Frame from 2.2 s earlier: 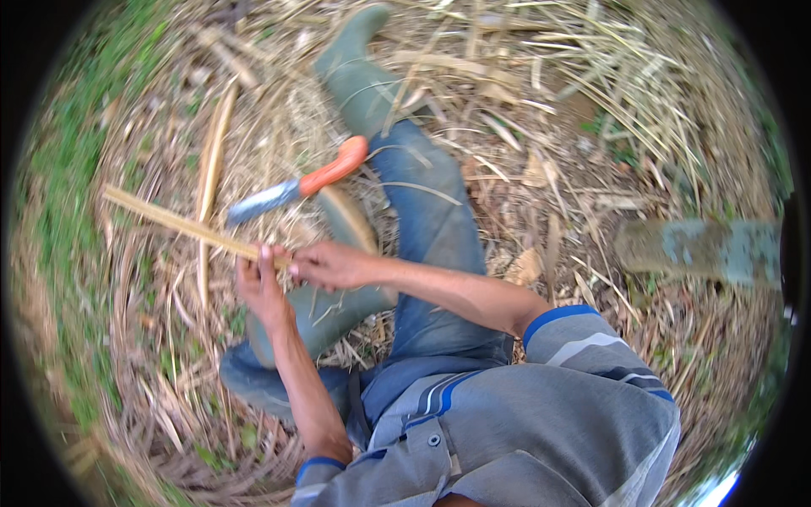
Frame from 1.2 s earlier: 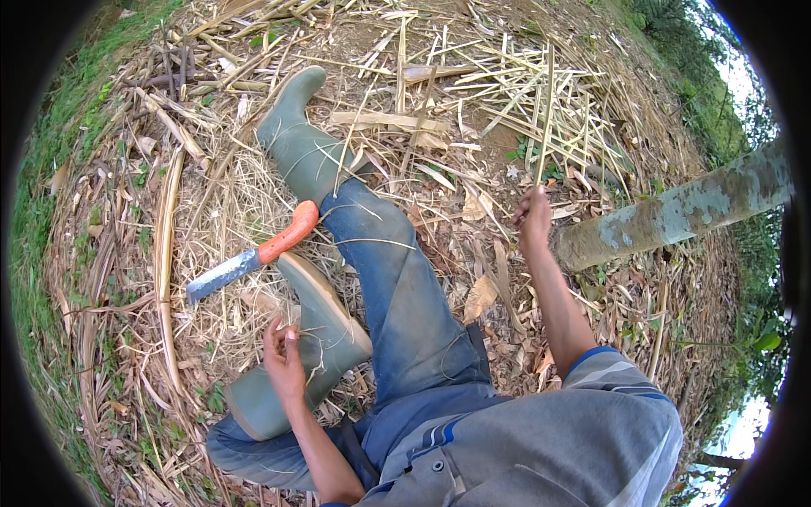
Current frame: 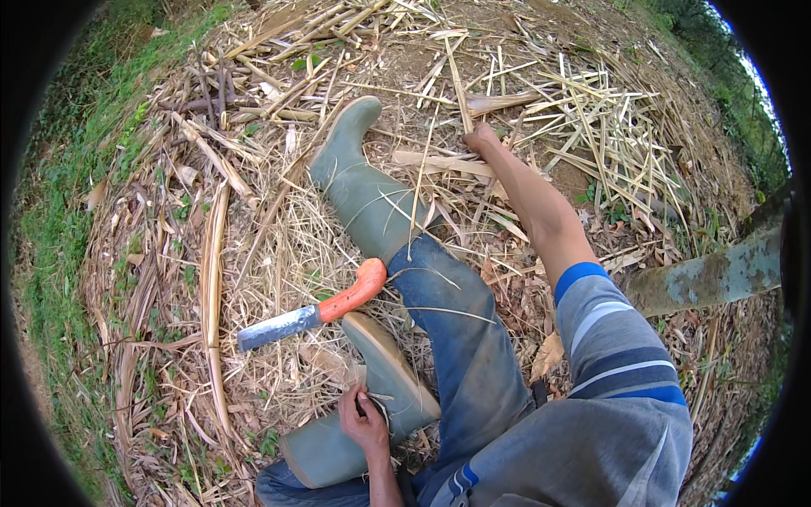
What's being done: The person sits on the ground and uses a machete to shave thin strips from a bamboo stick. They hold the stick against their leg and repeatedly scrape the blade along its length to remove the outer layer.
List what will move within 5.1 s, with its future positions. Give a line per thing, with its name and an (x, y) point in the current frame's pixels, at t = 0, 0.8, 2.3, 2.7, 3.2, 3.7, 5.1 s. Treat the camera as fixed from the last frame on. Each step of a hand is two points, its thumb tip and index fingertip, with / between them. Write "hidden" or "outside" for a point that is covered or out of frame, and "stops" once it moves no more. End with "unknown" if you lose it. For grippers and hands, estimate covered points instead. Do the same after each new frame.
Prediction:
long flat bamboo stick: (457, 85) (524, 62) (351, 321) (321, 343) (315, 359) (308, 497) (315, 364)
thin bamboo sliver: (422, 171) (422, 171) (422, 171) (416, 172) (534, 102) (434, 182) hidden
left hand: (361, 394)/(358, 386) (355, 390)/(354, 382) (338, 404)/(348, 395) (329, 425)/(338, 414) (326, 436)/(316, 424) outside (350, 478)/(329, 466)
right hand: (463, 135)/(469, 134) (498, 94)/(491, 86) (404, 230)/(390, 197) (416, 217)/(417, 208) (567, 135)/(566, 143) (521, 215)/(515, 215) (582, 107)/(579, 99)

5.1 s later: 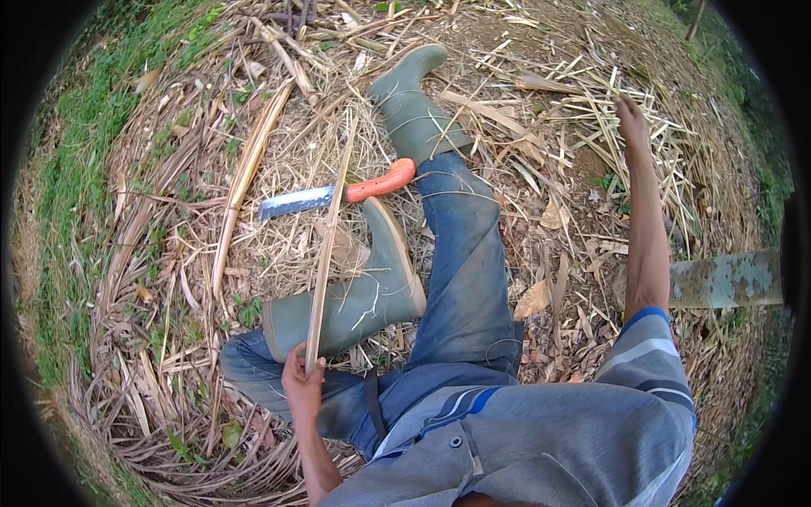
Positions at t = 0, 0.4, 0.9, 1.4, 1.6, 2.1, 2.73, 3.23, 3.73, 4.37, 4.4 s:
machete with orange handle: (342, 194) (340, 195) (342, 193) (419, 202) (417, 212) (332, 156) (359, 112) (403, 68) (340, 141) (342, 189) (349, 188)
long flat bamboo stick: (328, 238) (277, 231) (267, 217) (192, 252) (179, 250) (185, 209) (191, 167) (196, 174) (198, 172) (199, 188) (205, 198)
left hand: (319, 360)/(304, 343) (219, 338)/(218, 319) (192, 327)/(189, 323) (96, 353)/(86, 349) (83, 348)/(76, 335) (73, 287)/(96, 241) (83, 202)/(116, 167) (85, 209)/(114, 181) (89, 204)/(124, 173) (92, 234)/(121, 202) (96, 252)/(122, 221)
right hand: (613, 100)/(615, 97) (394, 191)/(382, 183) (382, 195)/(377, 181) (493, 227)/(483, 212) (476, 259)/(470, 245) (363, 247)/(366, 219) (362, 209)/(367, 182) (359, 166)/(366, 140) (350, 221)/(355, 207) (348, 247)/(351, 238) (355, 249)/(358, 239)

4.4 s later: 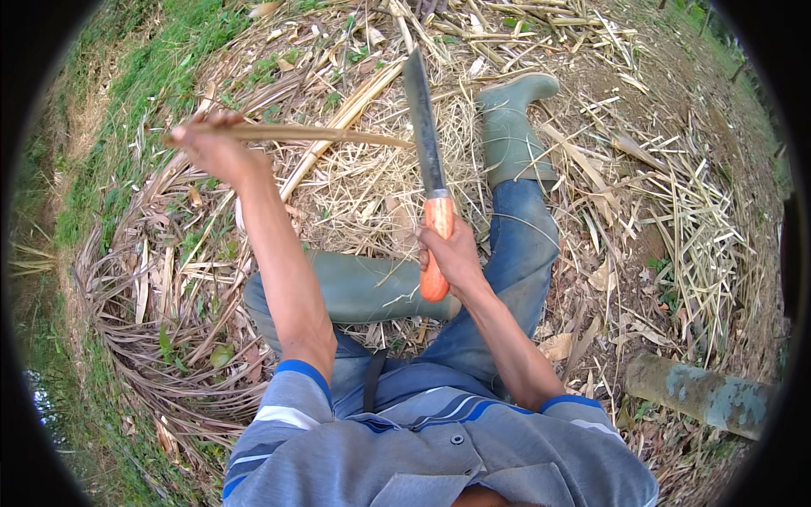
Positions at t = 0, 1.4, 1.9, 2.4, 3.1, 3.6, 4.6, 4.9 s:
machete with orange handle: (431, 175) (437, 167) (459, 142) (345, 157) (314, 206) (338, 204) (403, 208) (305, 205)
long flat bamboo stick: (291, 132) (290, 143) (242, 167) (224, 179) (224, 223) (221, 235) (219, 240) (212, 245)
left hand: (169, 138)/(205, 121) (171, 138)/(218, 129) (81, 236)/(132, 197) (77, 199)/(124, 165) (104, 280)/(145, 244) (110, 294)/(145, 263) (114, 291)/(147, 261) (112, 300)/(147, 264)
right hand: (417, 232)/(423, 224) (440, 214)/(441, 210) (450, 216)/(457, 198) (368, 228)/(381, 209) (356, 243)/(368, 225) (375, 246)/(385, 226) (412, 233)/(424, 224) (378, 249)/(390, 231)

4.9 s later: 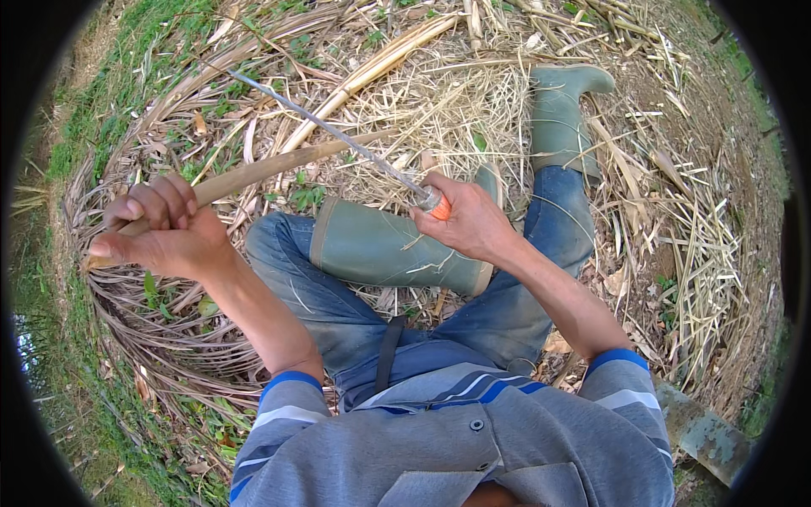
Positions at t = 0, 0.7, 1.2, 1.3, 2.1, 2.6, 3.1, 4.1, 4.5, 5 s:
machete with orange handle: (352, 144) (337, 165) (401, 161) (391, 169) (393, 165) (419, 170) (441, 164) (411, 174) (451, 164) (393, 176)
long flat bamboo stick: (241, 176) (259, 168) (273, 168) (273, 172) (267, 171) (245, 202) (232, 227) (255, 223) (249, 215) (241, 221)
left hand: (96, 244)/(148, 193) (103, 229)/(158, 190) (112, 224)/(166, 192) (113, 231)/(165, 199) (107, 241)/(151, 207) (137, 282)/(167, 238) (161, 285)/(189, 245) (154, 331)/(188, 278) (148, 318)/(176, 260) (148, 319)/(167, 264)
right hand: (429, 211)/(442, 193) (419, 224)/(428, 200) (437, 214)/(446, 196) (436, 221)/(445, 202) (447, 201)/(457, 189) (459, 203)/(472, 194) (457, 192)/(469, 183) (453, 216)/(463, 201) (477, 196)/(486, 186) (454, 200)/(463, 187)

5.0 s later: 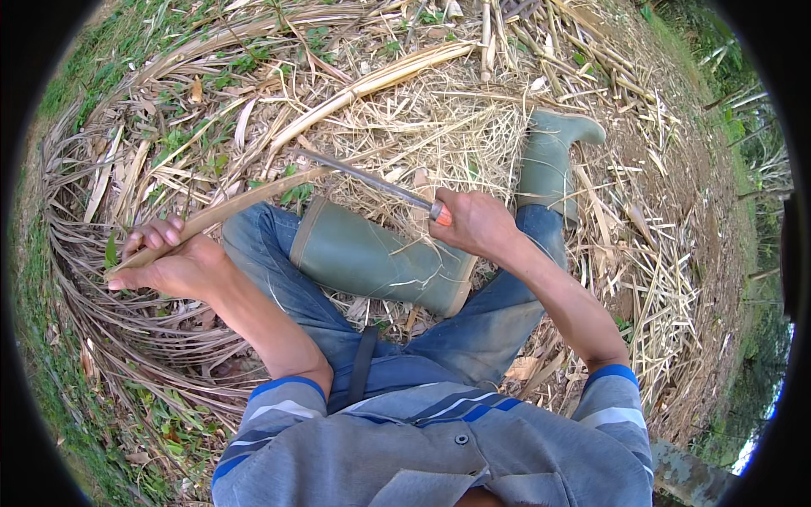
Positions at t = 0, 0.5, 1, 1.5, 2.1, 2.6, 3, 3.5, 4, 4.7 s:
machete with orange handle: (390, 189) (453, 180) (484, 196) (484, 260) (420, 103) (391, 115) (399, 124) (432, 146) (415, 142) (439, 132)
long flat bamboo stick: (234, 205) (252, 192) (260, 147) (332, 65) (343, 59) (370, 67) (372, 71) (358, 74) (344, 89) (332, 91)
left hand: (113, 298)/(143, 237) (111, 279)/(144, 230) unknown
right hand: (446, 224)/(456, 212) (472, 212)/(485, 207) (480, 219)/(486, 229) (471, 292)/(474, 289) (446, 211)/(453, 185) (434, 205)/(440, 185) (442, 215)/(445, 198) (450, 213)/(453, 197) (455, 208)/(456, 192) (475, 187)/(478, 177)

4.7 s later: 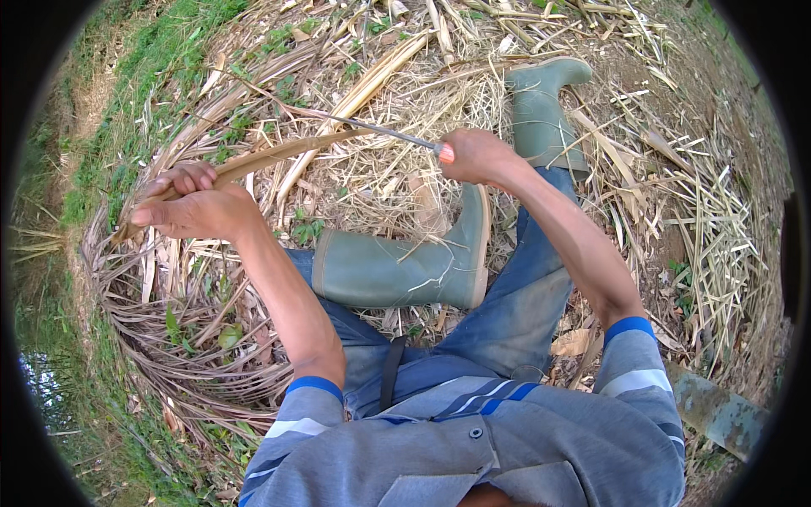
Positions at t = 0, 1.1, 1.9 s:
machete with orange handle: (399, 136) (388, 152) (407, 156)
long flat bamboo stick: (251, 162) (261, 164) (227, 210)
left hand: (133, 221)/(169, 185) (152, 227)/(188, 185) (164, 279)/(186, 240)
right hand: (453, 173)/(455, 162) (429, 197)/(429, 179) (446, 187)/(448, 170)

